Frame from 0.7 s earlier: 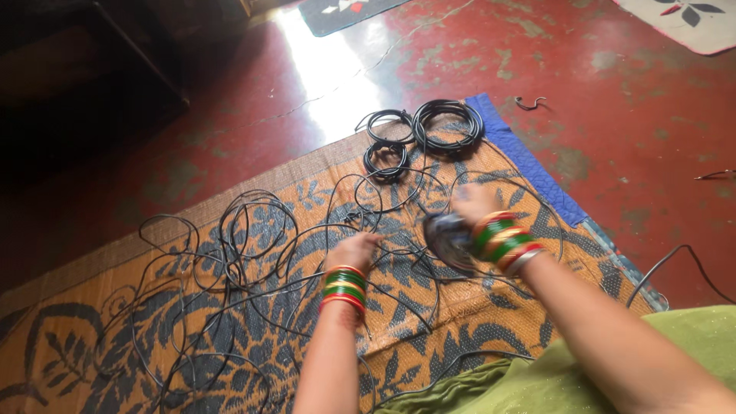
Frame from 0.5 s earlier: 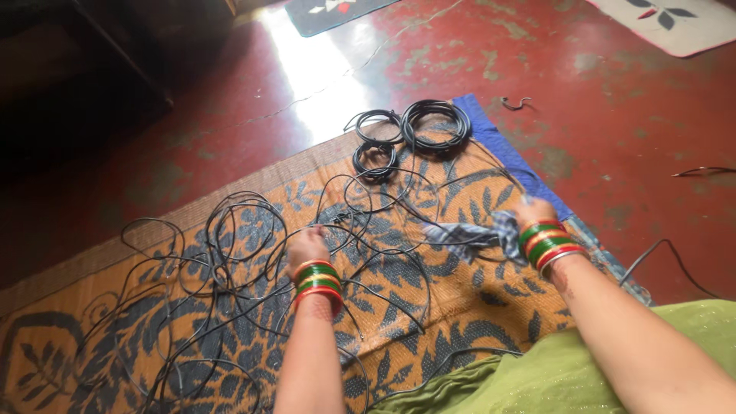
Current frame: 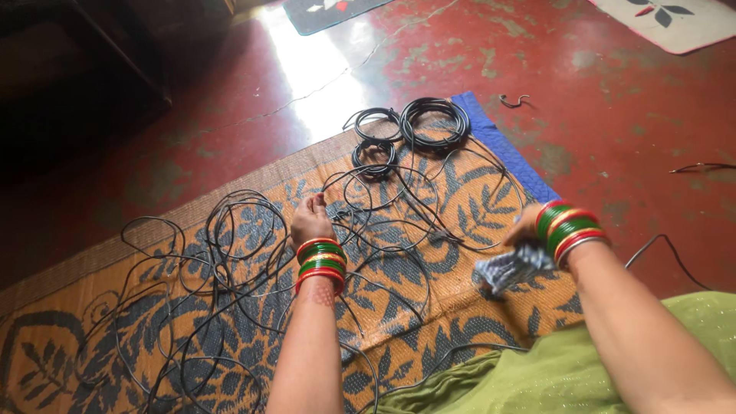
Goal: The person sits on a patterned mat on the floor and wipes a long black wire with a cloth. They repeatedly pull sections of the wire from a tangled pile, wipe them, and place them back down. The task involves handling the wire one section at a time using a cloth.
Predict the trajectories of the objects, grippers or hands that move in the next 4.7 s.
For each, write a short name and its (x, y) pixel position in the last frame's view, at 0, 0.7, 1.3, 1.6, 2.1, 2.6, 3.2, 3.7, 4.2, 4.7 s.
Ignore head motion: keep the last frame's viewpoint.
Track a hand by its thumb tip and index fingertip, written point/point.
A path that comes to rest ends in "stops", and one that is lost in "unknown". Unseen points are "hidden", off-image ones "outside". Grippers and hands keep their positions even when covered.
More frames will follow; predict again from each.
blue checked cloth: (512, 267) (513, 260) (529, 244) (506, 219) (467, 235) (432, 274) (420, 238) (433, 239) (502, 207) (495, 207)
long tangled black wire: (282, 259) (265, 267) (287, 247) (302, 254) (308, 257) (311, 259) (311, 260) (312, 257) (319, 251) (316, 257)
left hand: (320, 194)/(322, 204) (290, 216)/(295, 220) (283, 250)/(268, 241) (433, 246)/(420, 217) (419, 258)/(423, 247) (426, 260)/(422, 251) (427, 263)/(423, 254) (427, 267)/(426, 255) (455, 281)/(450, 280) (461, 274)/(455, 277)
right hand: (505, 242)/(517, 239) (494, 279)/(492, 277) (498, 260)/(494, 261) (478, 241)/(470, 240) (497, 201)/(485, 194) (429, 250)/(423, 258) (424, 234)/(429, 222) (426, 251)/(433, 249) (489, 209)/(485, 213) (493, 197)/(494, 201)

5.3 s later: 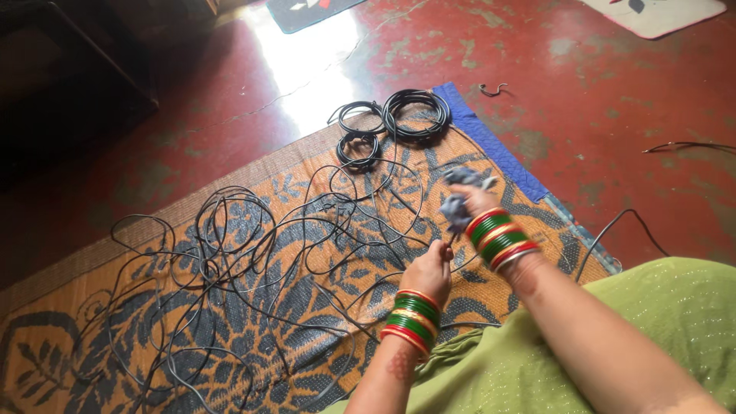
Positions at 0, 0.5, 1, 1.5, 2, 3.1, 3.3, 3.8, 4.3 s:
blue checked cloth: (462, 193) (455, 199) (484, 183) (491, 177) (467, 179) (486, 201) (472, 203) (472, 211) (459, 226)
long tangled black wire: (299, 253) (305, 249) (291, 272) (285, 277) (287, 272) (290, 264) (291, 261) (293, 265) (290, 268)
left hand: (447, 251)/(444, 255) (451, 244)/(443, 248) (454, 254)/(453, 253) (452, 245)/(451, 244) (424, 227)/(425, 230) (346, 234)/(348, 235) (349, 241)/(352, 211) (403, 255)/(397, 252) (441, 256)/(424, 265)
right hand: (457, 183)/(458, 188) (457, 183)/(457, 191) (478, 172)/(475, 178) (487, 161)/(482, 169) (463, 167)/(461, 174) (489, 182)/(485, 187) (469, 188)/(466, 195) (461, 201)/(461, 209) (453, 213)/(453, 222)

